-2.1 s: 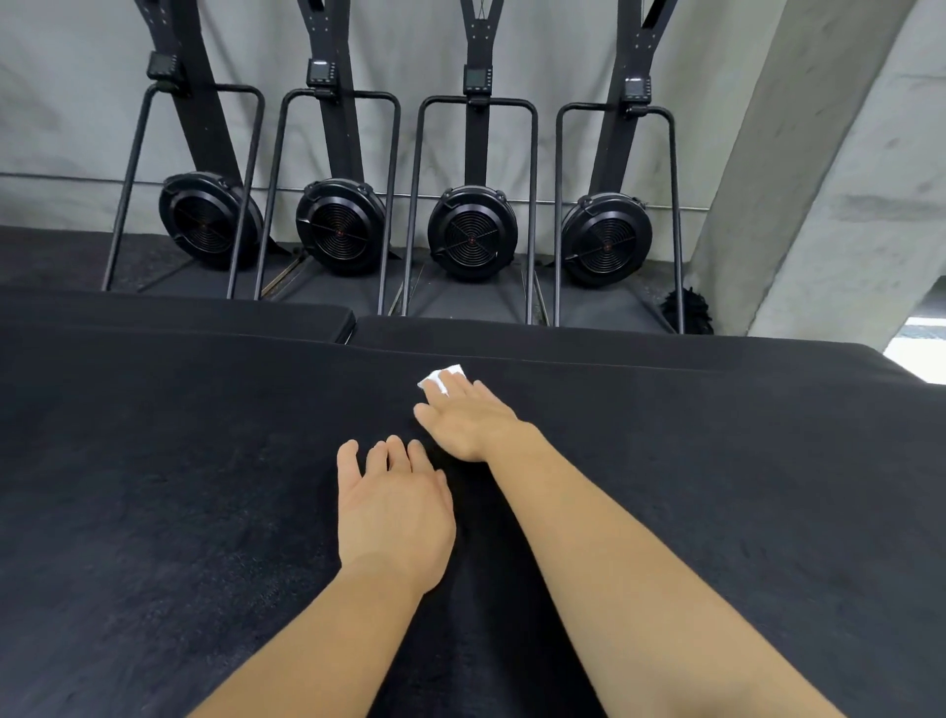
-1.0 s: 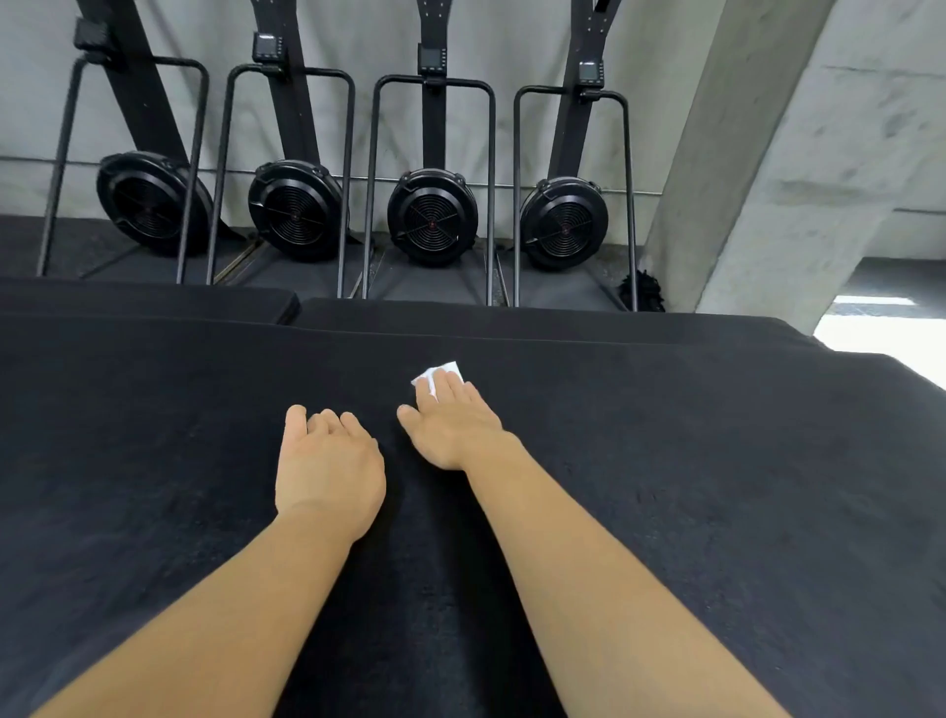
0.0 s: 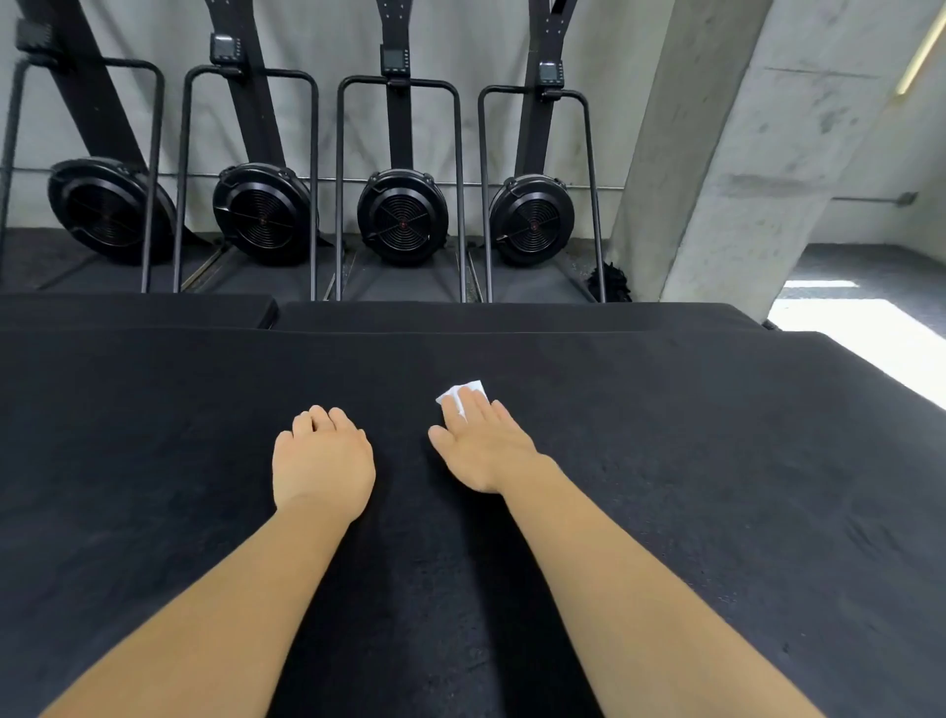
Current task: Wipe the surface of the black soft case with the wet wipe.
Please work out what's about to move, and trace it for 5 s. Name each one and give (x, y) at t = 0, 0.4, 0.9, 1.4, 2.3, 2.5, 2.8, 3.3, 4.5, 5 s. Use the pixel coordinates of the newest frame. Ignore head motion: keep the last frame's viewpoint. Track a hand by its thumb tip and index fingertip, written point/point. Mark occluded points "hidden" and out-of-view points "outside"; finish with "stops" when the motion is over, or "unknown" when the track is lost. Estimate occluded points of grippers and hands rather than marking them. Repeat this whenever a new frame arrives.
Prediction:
white wet wipe: (461, 395) (586, 371) (451, 403) (491, 374) (427, 428) (513, 398) (597, 383) (442, 461) (492, 494) (592, 473)
left hand: (353, 424)/(335, 428) (354, 422)/(336, 431) (355, 421)/(336, 427) (353, 423)/(334, 428) (353, 423)/(334, 431) (349, 426)/(331, 432) (351, 426)/(333, 432) (365, 450)/(347, 441) (387, 537)/(389, 494) (388, 535)/(396, 483)
right hand: (437, 422)/(440, 400) (562, 388)/(566, 373) (405, 431)/(436, 397) (472, 399)/(470, 385) (403, 464)/(407, 429) (496, 424)/(490, 407) (575, 399)/(576, 386) (410, 505)/(419, 457) (475, 536)/(462, 499) (561, 507)/(559, 471)

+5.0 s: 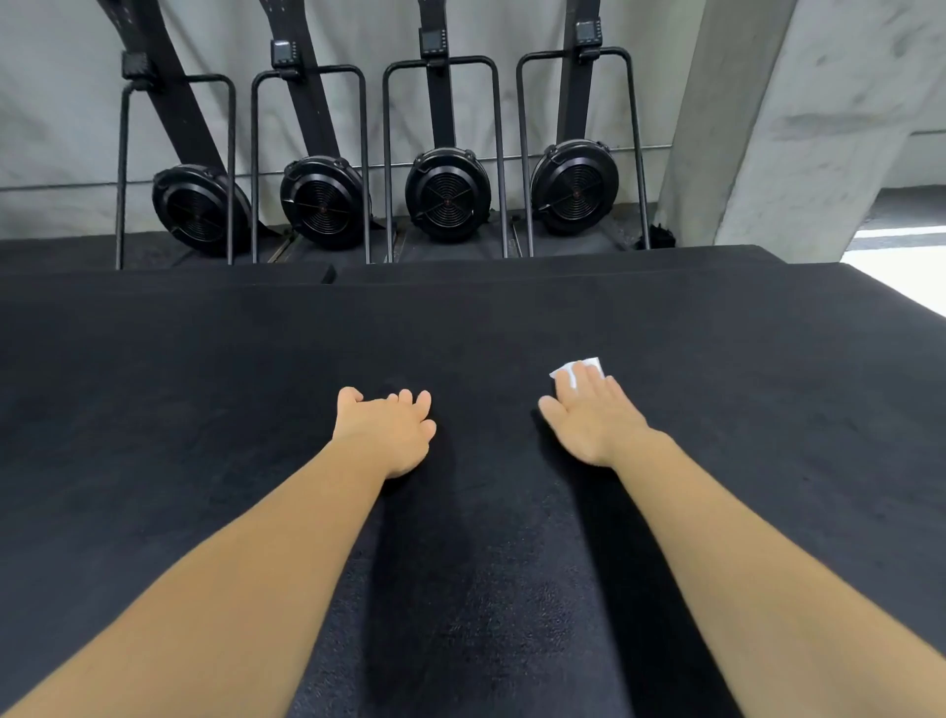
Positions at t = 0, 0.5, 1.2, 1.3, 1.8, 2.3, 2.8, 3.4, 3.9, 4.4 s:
white wet wipe: (576, 372) (464, 417) (554, 397) (521, 415) (544, 420) (533, 442) (523, 458) (541, 469) (558, 480) (591, 487)
left hand: (413, 414)/(421, 384) (418, 414)/(421, 383) (420, 414)/(420, 384) (423, 414)/(421, 387) (395, 460)/(390, 452) (400, 488)/(402, 450) stops
right hand: (547, 395)/(553, 375) (442, 448)/(445, 417) (517, 425)/(532, 397) (480, 448)/(497, 415) (526, 451)/(519, 423) (490, 475)/(505, 440) (504, 498)/(494, 464) (492, 509)/(513, 465) (533, 525)/(526, 485) (538, 526)/(559, 480)

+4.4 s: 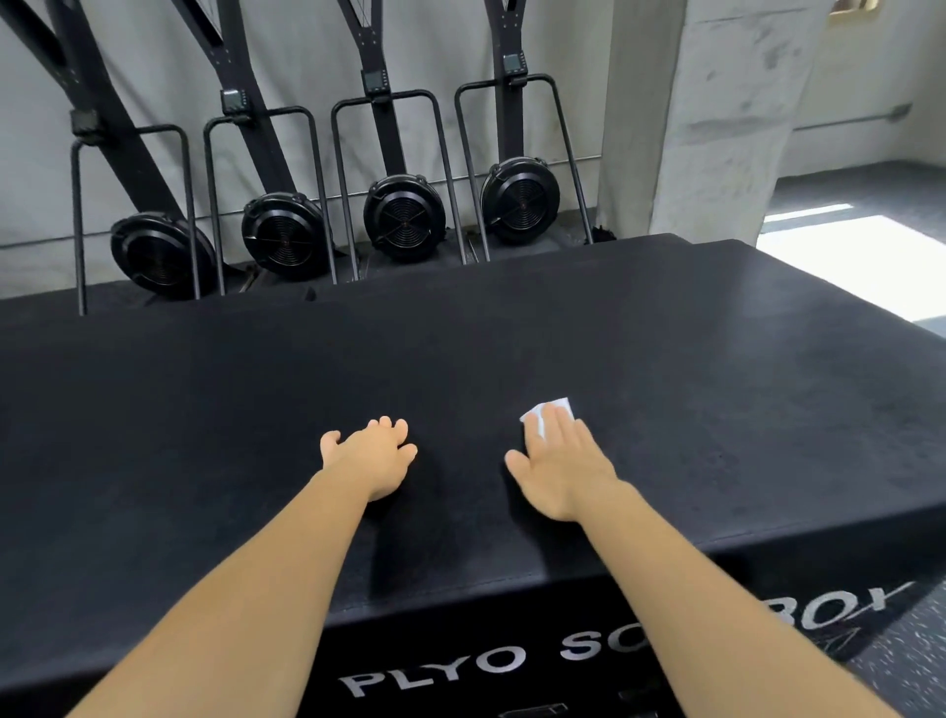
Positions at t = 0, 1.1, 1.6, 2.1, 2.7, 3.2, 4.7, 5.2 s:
white wet wipe: (545, 415) (553, 436) (474, 464) (573, 413) (470, 496) (585, 461) (431, 549) (583, 506)
left hand: (398, 441)/(399, 416) (423, 470)/(417, 447) (420, 472)/(418, 447) (420, 472)/(418, 454) (408, 484)/(412, 460) (398, 500)/(410, 482) (375, 509)/(382, 531) (382, 513)/(392, 528)
right hand: (510, 445)/(523, 416) (515, 469)/(526, 437) (458, 507)/(452, 468) (538, 441)/(550, 417) (450, 543)/(444, 496) (552, 497)/(559, 465) (411, 611)/(410, 532) (544, 544)/(548, 508)

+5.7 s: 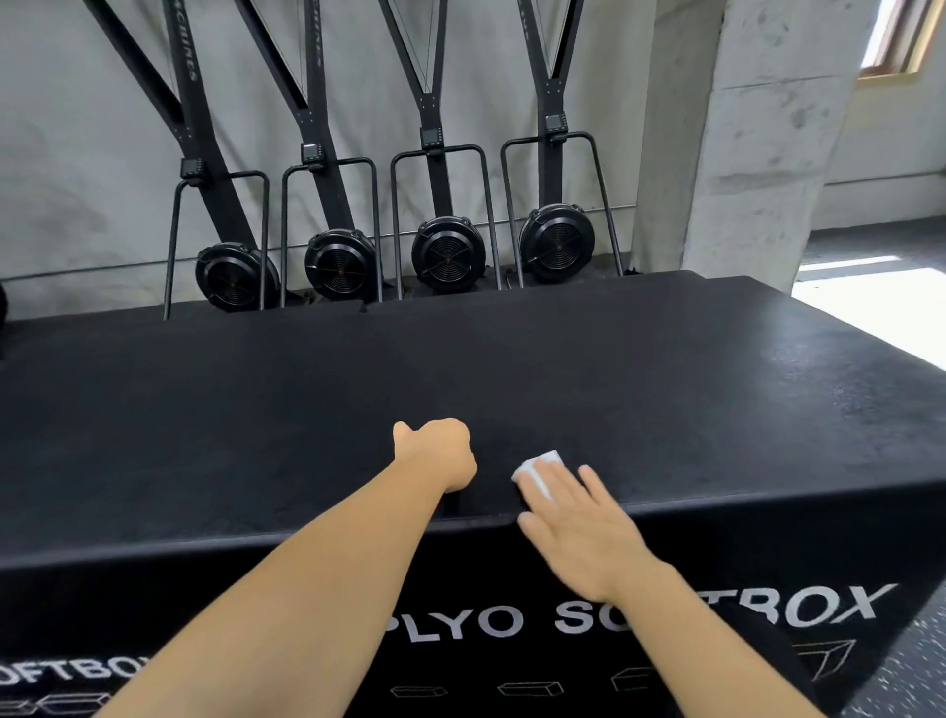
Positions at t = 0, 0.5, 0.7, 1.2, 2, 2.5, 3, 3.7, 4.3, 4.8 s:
white wet wipe: (538, 469) (685, 440) (618, 454) (677, 447) (568, 437) (707, 397) (570, 400) (637, 370) (677, 385) (603, 416)
left hand: (448, 448)/(452, 458) (467, 448)/(465, 449) (467, 449)/(465, 454) (469, 452)/(466, 455) (471, 446)/(463, 463) (494, 412)/(480, 435) (517, 377)/(505, 385) (514, 383)/(498, 390) (540, 397)/(518, 383) (538, 397)/(515, 384)
right hand: (529, 505)/(516, 474) (645, 458)/(662, 436) (567, 475)/(599, 445) (669, 478)/(650, 461) (551, 462)/(547, 436) (676, 411)/(684, 401) (554, 426)/(551, 397) (613, 394)/(622, 370) (665, 405)/(654, 394) (575, 447)/(583, 413)

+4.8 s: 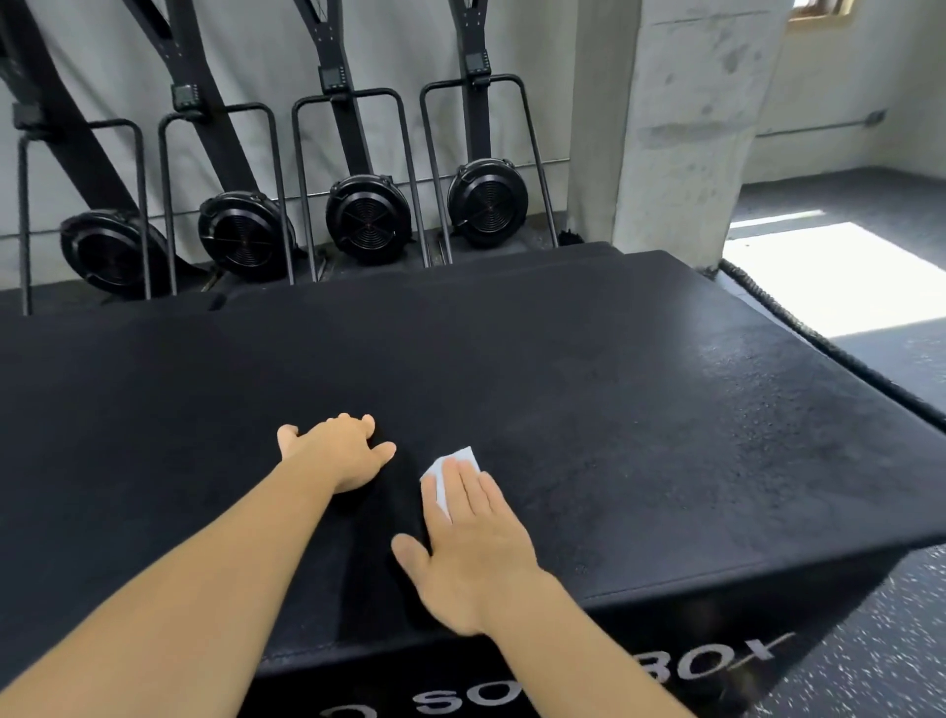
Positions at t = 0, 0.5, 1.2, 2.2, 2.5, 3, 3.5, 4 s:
white wet wipe: (449, 472) (609, 422) (635, 475) (561, 482) (494, 428) (561, 353) (413, 366) (551, 345)
left hand: (385, 437)/(365, 414) (385, 463)/(363, 435) (393, 471)/(370, 461) (396, 456)/(368, 462) (407, 417)/(381, 416) (415, 407)/(380, 375) (405, 419)/(383, 375) (404, 417)/(382, 376)
right hand: (402, 527)/(429, 465) (588, 454)/(585, 427) (608, 514)/(605, 476) (501, 536)/(535, 473) (455, 467)/(471, 424) (517, 369)/(547, 351) (395, 386)/(396, 371) (522, 364)/(536, 347)

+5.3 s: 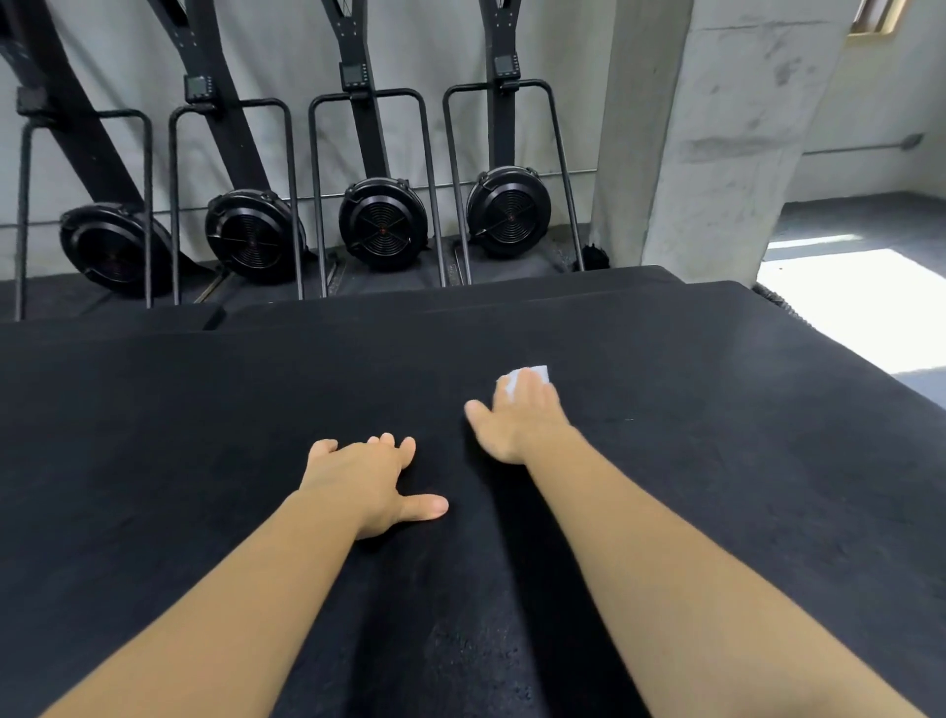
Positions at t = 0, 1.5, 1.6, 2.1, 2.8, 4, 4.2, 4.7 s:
white wet wipe: (525, 380) (464, 365) (503, 356) (599, 345) (472, 347) (515, 321) (581, 313) (449, 325)
left hand: (444, 498)/(411, 433) (449, 501)/(414, 429) (453, 481)/(411, 441) (432, 396)/(403, 388) (404, 397)/(398, 378) stops
right hand: (475, 399)/(507, 390) (446, 388)/(444, 370) (485, 378)/(481, 362) (571, 361)/(580, 346) (454, 362)/(452, 356) (494, 338)/(497, 328) (558, 325)/(564, 312) (421, 340)/(434, 339)

